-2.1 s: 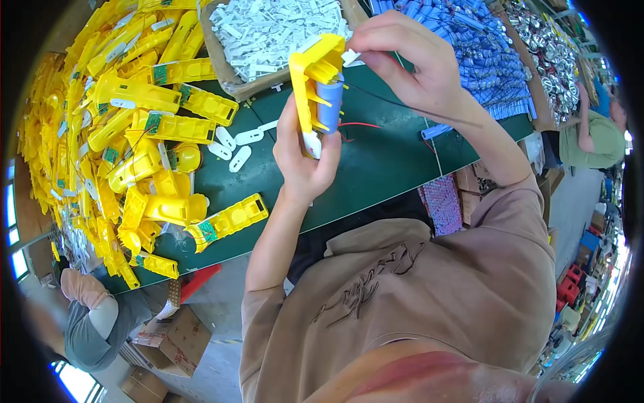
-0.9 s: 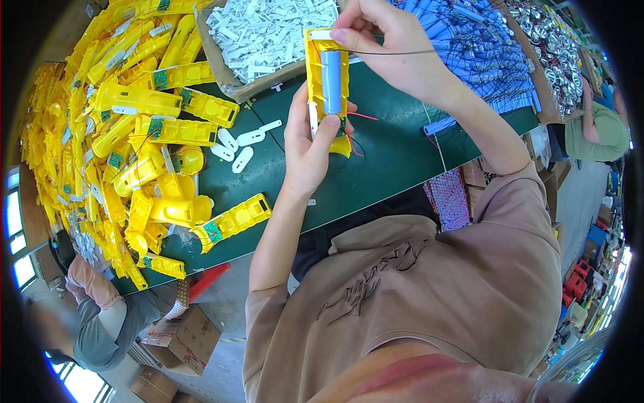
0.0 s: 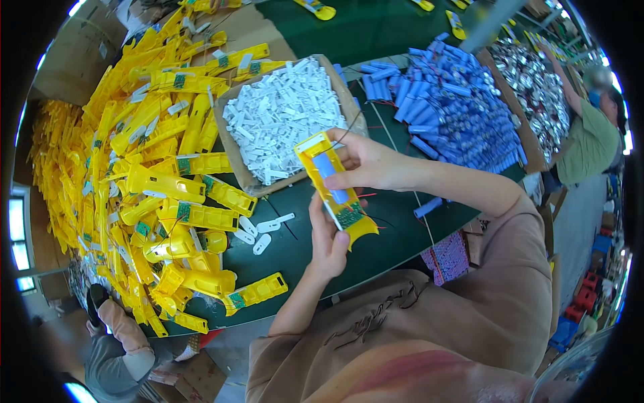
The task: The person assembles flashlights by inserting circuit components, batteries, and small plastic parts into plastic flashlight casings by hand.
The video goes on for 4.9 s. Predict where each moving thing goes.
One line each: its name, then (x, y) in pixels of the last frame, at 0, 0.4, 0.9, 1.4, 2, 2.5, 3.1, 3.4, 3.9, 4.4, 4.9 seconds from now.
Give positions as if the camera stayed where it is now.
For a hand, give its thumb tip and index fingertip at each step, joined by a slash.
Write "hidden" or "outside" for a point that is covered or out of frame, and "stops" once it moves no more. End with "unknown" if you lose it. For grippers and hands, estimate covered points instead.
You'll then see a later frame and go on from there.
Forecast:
yellow flashlight casing: (336, 188) (361, 10) (372, 19) (372, 19) hidden hidden hidden hidden hidden hidden hidden
blue battery with wires: (330, 177) outside (390, 11) hidden hidden hidden hidden hidden hidden hidden hidden
yellow flashlight casing: (196, 164) (196, 164) (217, 160) (132, 141) (257, 218) (228, 180) (323, 177) (323, 175) (353, 195) (331, 186) (339, 183)
left hand: (345, 226)/(320, 185) (325, 225)/(302, 191) (211, 161)/(212, 140) (95, 126)/(93, 103) (243, 260)/(265, 172) (226, 196)/(233, 158) (329, 199)/(319, 173) (329, 196)/(314, 170) (341, 211)/(348, 195) (303, 188)/(333, 185) (327, 193)/(324, 167)
right hand: (327, 184)/(312, 143) outside outside (382, 72)/(353, 57) (300, 244)/(282, 225) (361, 203)/(341, 187) (358, 146)/(362, 166) (359, 149)/(359, 169) (376, 136)/(349, 141) (336, 166)/(328, 157) (333, 174)/(322, 168)

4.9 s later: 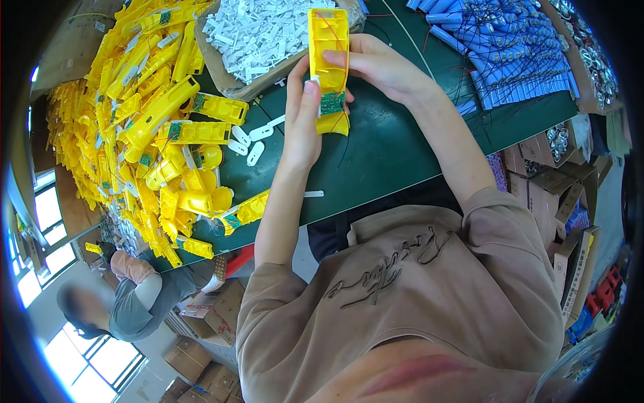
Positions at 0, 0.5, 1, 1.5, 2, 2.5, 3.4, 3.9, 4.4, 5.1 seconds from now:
yellow flashlight casing: (330, 71) (316, 60) (296, 58) (279, 67) (264, 68) (274, 61) (317, 60) (314, 65) (303, 72) (268, 73)
blue battery with wires: (448, 39) (448, 39) (448, 39) (448, 39) (448, 39) (414, 44) (336, 61) (316, 55) (295, 55) (253, 61)
left hand: (310, 79)/(316, 57) (298, 76)/(304, 52) (295, 82)/(286, 56) (269, 84)/(269, 63) (281, 80)/(265, 63) (287, 77)/(268, 57) (330, 83)/(317, 50) (333, 81)/(319, 52) (315, 79)/(306, 55) (276, 78)/(269, 62)
right hand: (319, 58)/(313, 57) (329, 44)/(321, 54) (311, 71)/(314, 68) (300, 90)/(308, 86) (305, 101)/(309, 94) (422, 55)/(411, 47) (335, 53)/(336, 33) (307, 49)/(318, 27) (296, 59)/(304, 53) outside

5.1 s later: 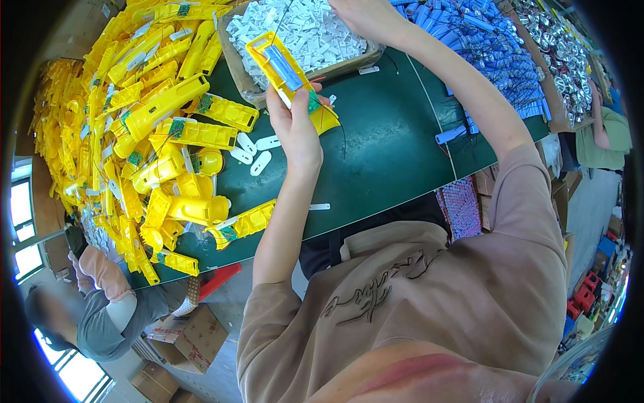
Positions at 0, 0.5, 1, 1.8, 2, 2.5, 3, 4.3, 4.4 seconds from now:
yellow flashlight casing: (291, 83) (294, 84) (333, 83) (343, 92) (347, 93) (355, 95) (327, 89) outside outside
blue battery with wires: (283, 68) (287, 68) (335, 70) (345, 77) (349, 77) (357, 81) (324, 69) outside outside
small white plastic clip: hidden (352, 72) (350, 32) (338, 42) (340, 43) (349, 42) (319, 35) hidden hidden
yellow flashlight casing: (226, 111) (226, 111) (226, 111) (226, 111) (226, 111) (226, 111) (226, 111) (216, 123) (203, 94)
left hand: (300, 89)/(292, 73) (304, 88)/(297, 73) (343, 100)/(332, 73) (350, 104)/(342, 80) (352, 105)/(347, 81) (355, 111)/(353, 85) (332, 100)/(332, 79) (210, 132)/(218, 99) (198, 119)/(198, 87)
right hand: (340, 15)/(338, 8) (356, 65)/(344, 62) (358, 21)/(351, 31) (340, 40)/(342, 34) (345, 40)/(346, 35) (345, 45)/(340, 44) (338, 33)/(319, 33) outside outside

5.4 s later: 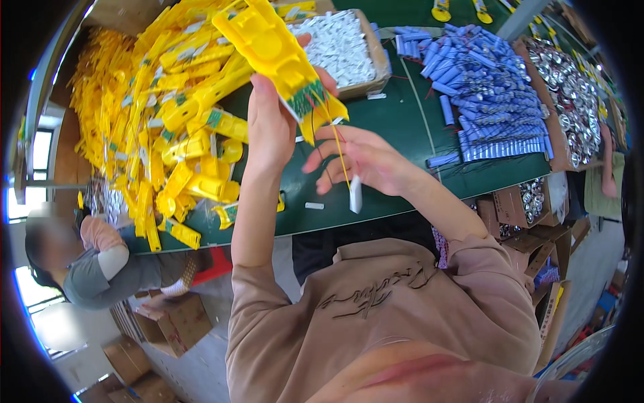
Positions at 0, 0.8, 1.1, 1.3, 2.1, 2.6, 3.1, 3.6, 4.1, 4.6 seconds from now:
yellow flashlight casing: (282, 66) (258, 69) (288, 83) (356, 108) (373, 150) (367, 137) (355, 119) (334, 111) (328, 109) (322, 111)
left hand: (256, 71)/(310, 44) (246, 73)/(276, 74) (272, 85)/(297, 88) (334, 111)/(351, 111) (354, 133)/(376, 146) (349, 126)/(368, 120) (347, 121)/(350, 101) (323, 112)/(333, 100) (335, 119)/(330, 102) (333, 118)/(327, 104)
right hand: (348, 135)/(309, 136) (349, 145)/(341, 140) (401, 98)/(370, 85) (379, 115)/(375, 121) (402, 111)/(377, 105) (371, 124)/(371, 102) (359, 123)/(362, 120) (340, 133)/(347, 135) (341, 137)/(345, 135) (349, 71)/(349, 69)

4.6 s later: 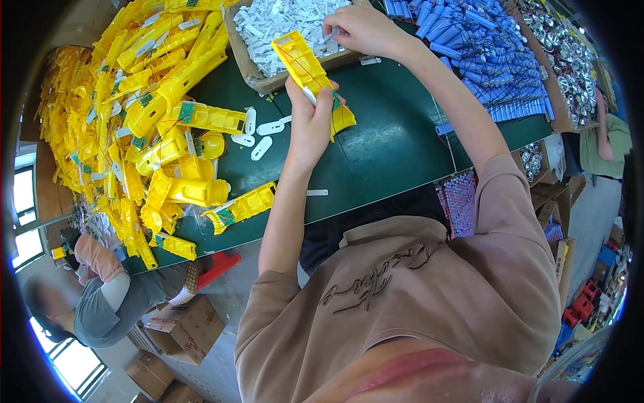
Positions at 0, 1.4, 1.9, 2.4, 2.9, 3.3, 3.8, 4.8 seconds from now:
yellow flashlight casing: (313, 82) (337, 91) (342, 94) (343, 94) (344, 102) (337, 93) (341, 96) (353, 93)
small white plastic clip: hidden (326, 38) (331, 38) (336, 39) (330, 45) (327, 37) (333, 39) (350, 45)
blue battery with wires: (446, 128) (446, 128) (446, 128) (446, 128) (446, 128) (446, 128) (442, 126) (380, 91)
left hand: (326, 88)/(316, 73) (346, 99)/(339, 74) (346, 103)/(345, 76) (347, 104)/(347, 79) (348, 107)/(347, 86) (335, 99)/(343, 79) (339, 101)/(345, 81) (358, 108)/(353, 84)
right hand: (338, 34)/(336, 32) (336, 35)/(338, 30) (333, 33)/(335, 35) (341, 37)/(343, 34) (332, 46)/(334, 42) (439, 68)/(434, 63) (444, 133)/(441, 122) (375, 87)/(381, 70)

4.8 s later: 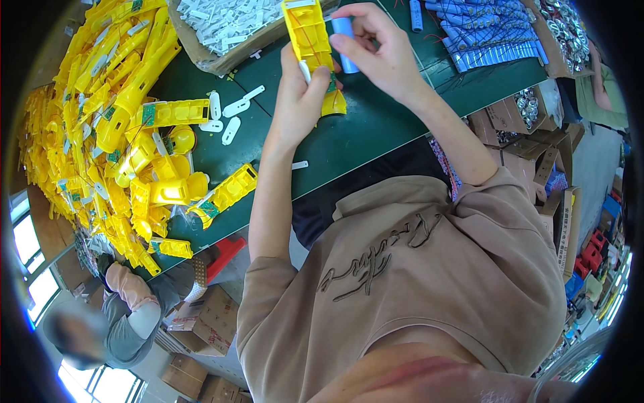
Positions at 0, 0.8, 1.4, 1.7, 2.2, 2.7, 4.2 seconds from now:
yellow flashlight casing: (313, 52) (316, 62) outside outside outside outside hidden
small white plastic clip: (301, 3) (299, 12) outside hidden hidden hidden hidden
blue battery with wires: (345, 44) (315, 42) outside outside hidden hidden hidden
left hand: (322, 67)/(313, 43) (329, 67)/(310, 43) (313, 68)/(280, 38) (325, 69)/(306, 42) (289, 90)/(277, 44) (114, 91)/(106, 82) (138, 54)/(166, 24)
right hand: (336, 41)/(340, 22) (314, 35)/outside outside outside unknown

